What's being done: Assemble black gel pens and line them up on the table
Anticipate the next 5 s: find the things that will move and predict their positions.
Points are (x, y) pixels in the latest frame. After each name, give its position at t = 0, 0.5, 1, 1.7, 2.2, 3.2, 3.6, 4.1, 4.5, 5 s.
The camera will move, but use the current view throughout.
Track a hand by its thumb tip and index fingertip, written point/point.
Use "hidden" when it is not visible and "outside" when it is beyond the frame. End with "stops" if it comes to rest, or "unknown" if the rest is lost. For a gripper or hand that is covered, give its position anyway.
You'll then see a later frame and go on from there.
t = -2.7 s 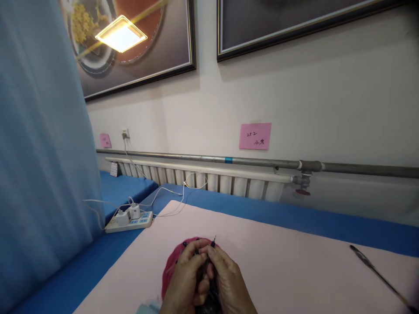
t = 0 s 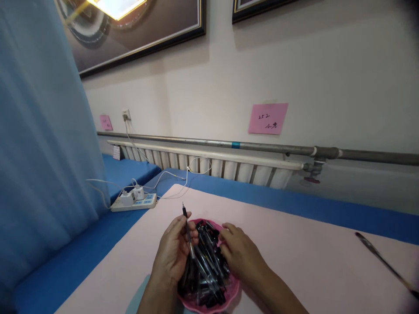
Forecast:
clear gel pen with black refill: (189, 234) (192, 234) (192, 236) (186, 234) (172, 229) stops
black pen tip cone: (185, 211) (187, 212) (189, 212) (183, 211) (165, 209) (165, 210) (166, 209) (162, 209) (163, 209) (165, 209)
left hand: (187, 217)/(190, 213) (190, 218)/(193, 215) (191, 218)/(194, 215) (186, 217)/(188, 213) (169, 215)/(172, 210) stops
right hand: (226, 244)/(217, 240) (223, 242)/(214, 241) (223, 241)/(212, 236) (222, 245)/(218, 246) (217, 238)/(209, 230) (214, 261)/(197, 249) (196, 291)/(185, 279) (203, 287)/(195, 283) (186, 277)/(184, 284) (181, 285)/(183, 289)

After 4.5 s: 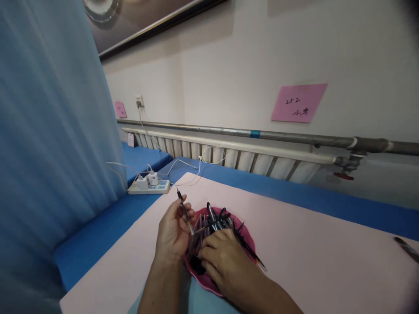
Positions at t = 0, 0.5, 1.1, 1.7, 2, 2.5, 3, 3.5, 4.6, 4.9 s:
clear gel pen with black refill: (186, 214) (188, 214) (189, 211) (199, 214) (199, 215) (201, 213) (202, 212) (204, 211) (206, 208) (207, 208)
black pen tip cone: (179, 194) (181, 195) (179, 196) (188, 195) (188, 195) (190, 194) (191, 195) stops
small black pen end plug: hidden hidden (206, 243) (212, 236) (212, 236) (213, 233) (215, 232) (220, 230) (225, 222) (226, 223)
left hand: (184, 199)/(186, 196) (185, 199)/(187, 196) (184, 201)/(185, 197) (192, 201)/(192, 199) (193, 201)/(193, 199) (196, 198)/(194, 198) (199, 198)/(197, 200) (200, 198)/(200, 200) (213, 202)/(209, 208) (215, 203)/(211, 209)
right hand: (202, 260)/(200, 266) (197, 267)/(198, 270) (207, 247)/(206, 247) (213, 240)/(213, 239) (214, 239)/(214, 238) (214, 237)/(214, 238) (217, 233)/(215, 235) (220, 229)/(222, 232) (226, 227)/(221, 231) (228, 221)/(227, 236)

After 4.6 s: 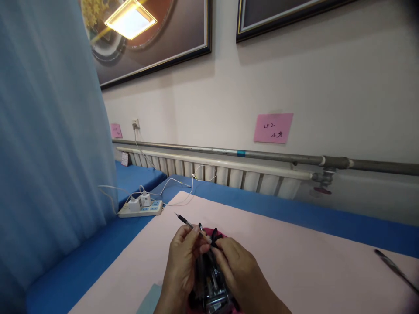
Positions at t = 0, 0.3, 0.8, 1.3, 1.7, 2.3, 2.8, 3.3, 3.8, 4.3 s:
clear gel pen with black refill: (196, 230) (196, 230) (197, 230) (198, 230) (197, 231) (191, 227) (191, 232) (192, 230) (197, 214) (186, 224)
black pen tip cone: (181, 218) (183, 218) (183, 217) (184, 217) (182, 217) (178, 214) (185, 211) (189, 210) (194, 197) (183, 206)
left hand: (202, 223)/(198, 230) (204, 224)/(200, 230) (202, 224)/(200, 230) (203, 226)/(203, 231) (201, 224)/(200, 231) (197, 223)/(197, 223) (194, 224)/(196, 221) (192, 219)/(196, 216) (199, 205)/(201, 203) (187, 215)/(190, 213)
right hand: (215, 249)/(211, 253) (217, 243)/(217, 259) (217, 249)/(213, 254) (218, 238)/(215, 257) (216, 249)/(214, 255) (223, 232)/(221, 247) (234, 232)/(236, 244) (234, 261)/(225, 265) (220, 270)/(212, 275) (220, 247)/(210, 245)

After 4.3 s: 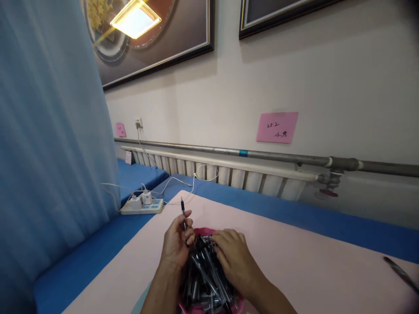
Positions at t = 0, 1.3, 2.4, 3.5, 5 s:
clear gel pen with black refill: (185, 223) hidden (200, 227) (221, 245) (220, 238)
black pen tip cone: (183, 205) hidden (200, 210) (229, 233) hidden
clear pen cap with black clip: hidden hidden (219, 240) (238, 217) (227, 221)
right hand: (218, 247)/(208, 245) (209, 257)/(200, 254) (215, 243)/(205, 229) (237, 217)/(231, 211) (221, 226)/(221, 235)

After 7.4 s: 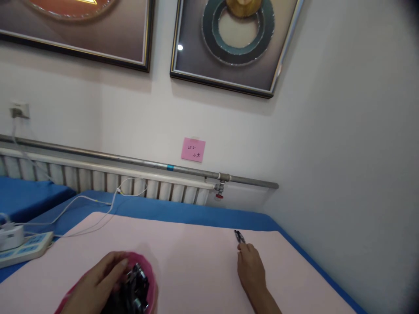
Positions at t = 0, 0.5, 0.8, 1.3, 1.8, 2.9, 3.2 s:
empty clear pen barrel: hidden hidden hidden (127, 278) (95, 263) (96, 262) (98, 261)

